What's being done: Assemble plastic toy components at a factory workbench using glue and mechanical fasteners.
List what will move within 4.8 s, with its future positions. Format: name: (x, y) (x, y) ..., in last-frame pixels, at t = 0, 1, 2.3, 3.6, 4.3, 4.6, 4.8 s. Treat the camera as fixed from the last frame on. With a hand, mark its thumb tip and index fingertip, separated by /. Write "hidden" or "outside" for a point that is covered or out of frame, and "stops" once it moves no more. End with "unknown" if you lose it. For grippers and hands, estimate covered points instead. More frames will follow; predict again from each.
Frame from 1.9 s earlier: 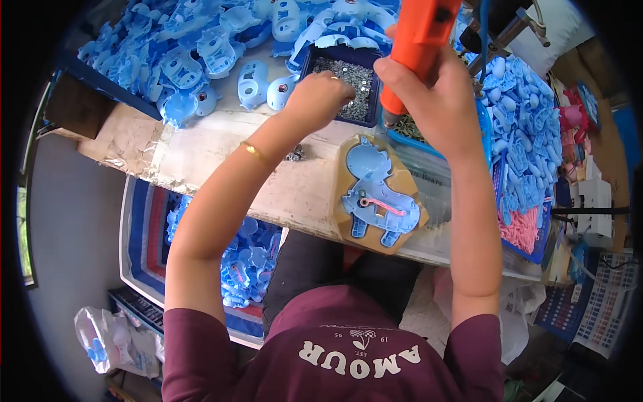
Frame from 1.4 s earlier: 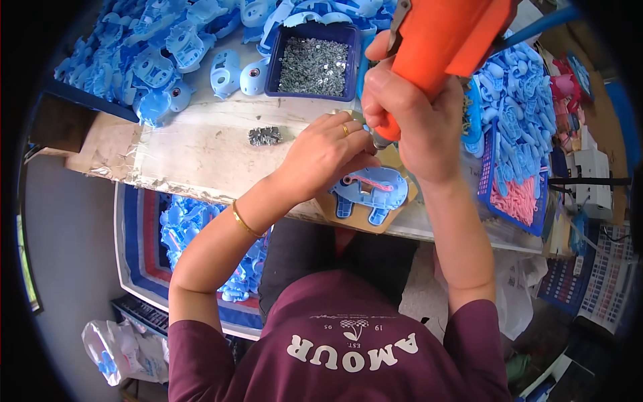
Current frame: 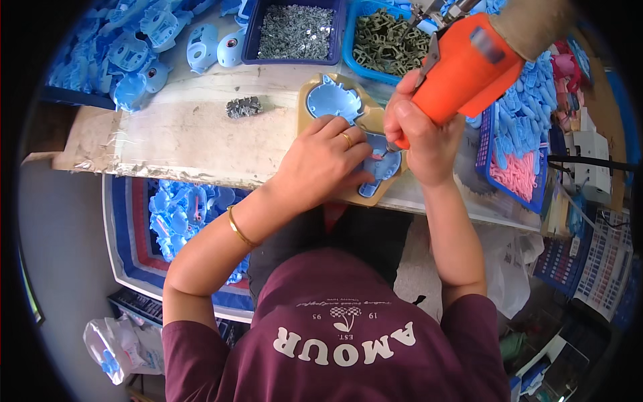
orange electric screwdriver: (462, 72) outside stops
silver and black pneumatic screwdriver: (447, 14) outside (485, 10) outside stops
blue toy shell with pink lever: (362, 146) (362, 146) (358, 178) hidden hidden hidden hidden
blue toy leg piece: hidden hidden hidden (409, 172) (367, 168) stops
left hand: (363, 177)/(363, 155) (347, 183)/(357, 157) (300, 217)/(292, 204) (384, 206)/(402, 186) (346, 195)/(364, 172) stops

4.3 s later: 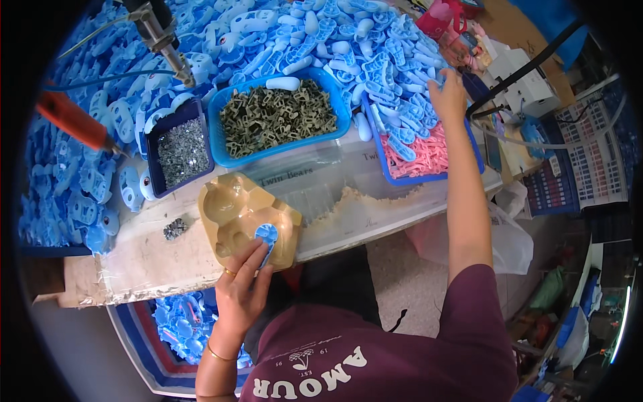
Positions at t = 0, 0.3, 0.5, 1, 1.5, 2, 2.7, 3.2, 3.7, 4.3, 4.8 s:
blue toy body shell: (94, 180) (94, 180) (94, 180) (94, 180) (94, 180) (94, 180) (196, 240) (248, 224) (254, 223) stops
blue toy leg piece: (265, 241) (266, 242) (267, 240) (278, 237) (279, 253) stops
blue toy leg piece: hidden hidden (433, 76) (375, 105) (244, 243) (239, 262) stops
left hand: (266, 267)/(265, 246) (267, 269)/(265, 248) (268, 267)/(267, 246) (287, 265)/(285, 245) (291, 294)/(296, 279) (115, 213)/(103, 202) (252, 276)/(243, 266) (264, 263)/(226, 225) (284, 253)/(258, 209) (285, 254)/(261, 213) (279, 245)/(255, 207)
right hand: (432, 77)/(443, 73) (425, 75)/(439, 68) (425, 79)/(431, 66) (372, 103)/(369, 92) (250, 227)/(250, 218) (245, 232)/(240, 217) (228, 242)/(223, 229) (279, 216)/(268, 195) (293, 242)/(276, 207) (275, 130)/(270, 128) (286, 118)/(285, 116)

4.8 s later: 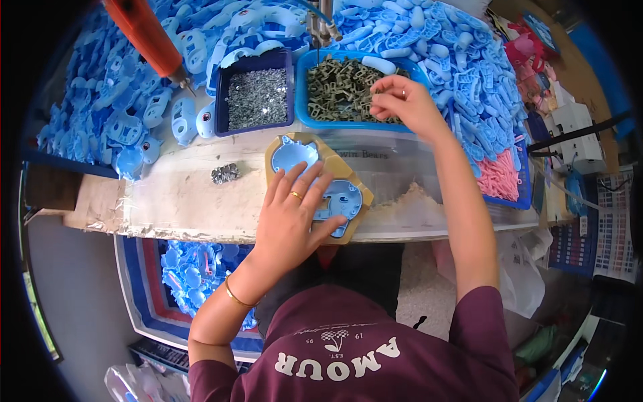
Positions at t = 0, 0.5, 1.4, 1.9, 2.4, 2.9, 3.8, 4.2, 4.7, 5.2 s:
orange electric screwdriver: (146, 35) (146, 35) (146, 35) (146, 35) (146, 35) (146, 35) (146, 35) (146, 35) (146, 35) (182, 29)
small olive plastic clip: (376, 98) (338, 198) (339, 200) (339, 201) (331, 201) (323, 210) hidden hidden hidden hidden
pink plastic lever: hidden hidden hidden (434, 172) (350, 196) (337, 206) (325, 201) (321, 199) (321, 195) (329, 198)
left hand: (339, 219)/(327, 174) (328, 193)/(333, 188) unknown
right hand: (375, 97)/(374, 96) (398, 193)/(395, 184) (504, 181)/(499, 170) (444, 178)/(439, 173) (356, 204)/(351, 196) (345, 211)/(337, 197) (315, 200)/(319, 194) (343, 204)/(346, 196) (342, 198)/(349, 195) (175, 5)/outside

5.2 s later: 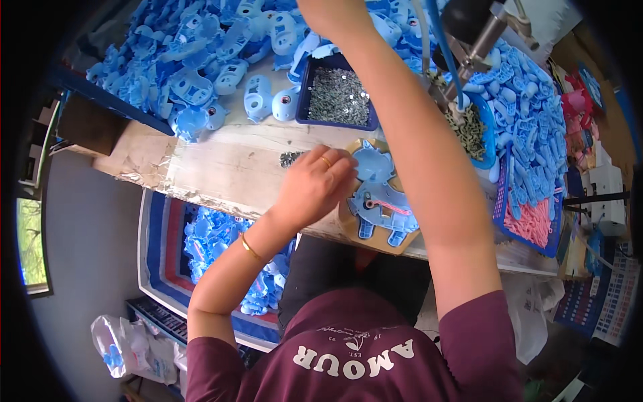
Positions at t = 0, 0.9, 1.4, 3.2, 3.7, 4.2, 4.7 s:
orange electric screwdriver: (248, 39) (415, 51) (450, 78) (441, 101) (254, 79) stops
silver and black pneumatic screwdriver: (480, 45) (480, 45) hidden hidden (450, 49) (414, 148) (484, 80)
left hand: (353, 177)/(353, 167) (341, 108)/(334, 102) (381, 197)/(377, 188) (375, 227)/(377, 206) (375, 232)/(379, 207) (376, 232)/(379, 207) (362, 227)/(365, 214)
right hand: outside (365, 92)/(383, 52) (394, 135)/(383, 92) (427, 146)/(425, 107) outside (394, 95)/(420, 34) unknown

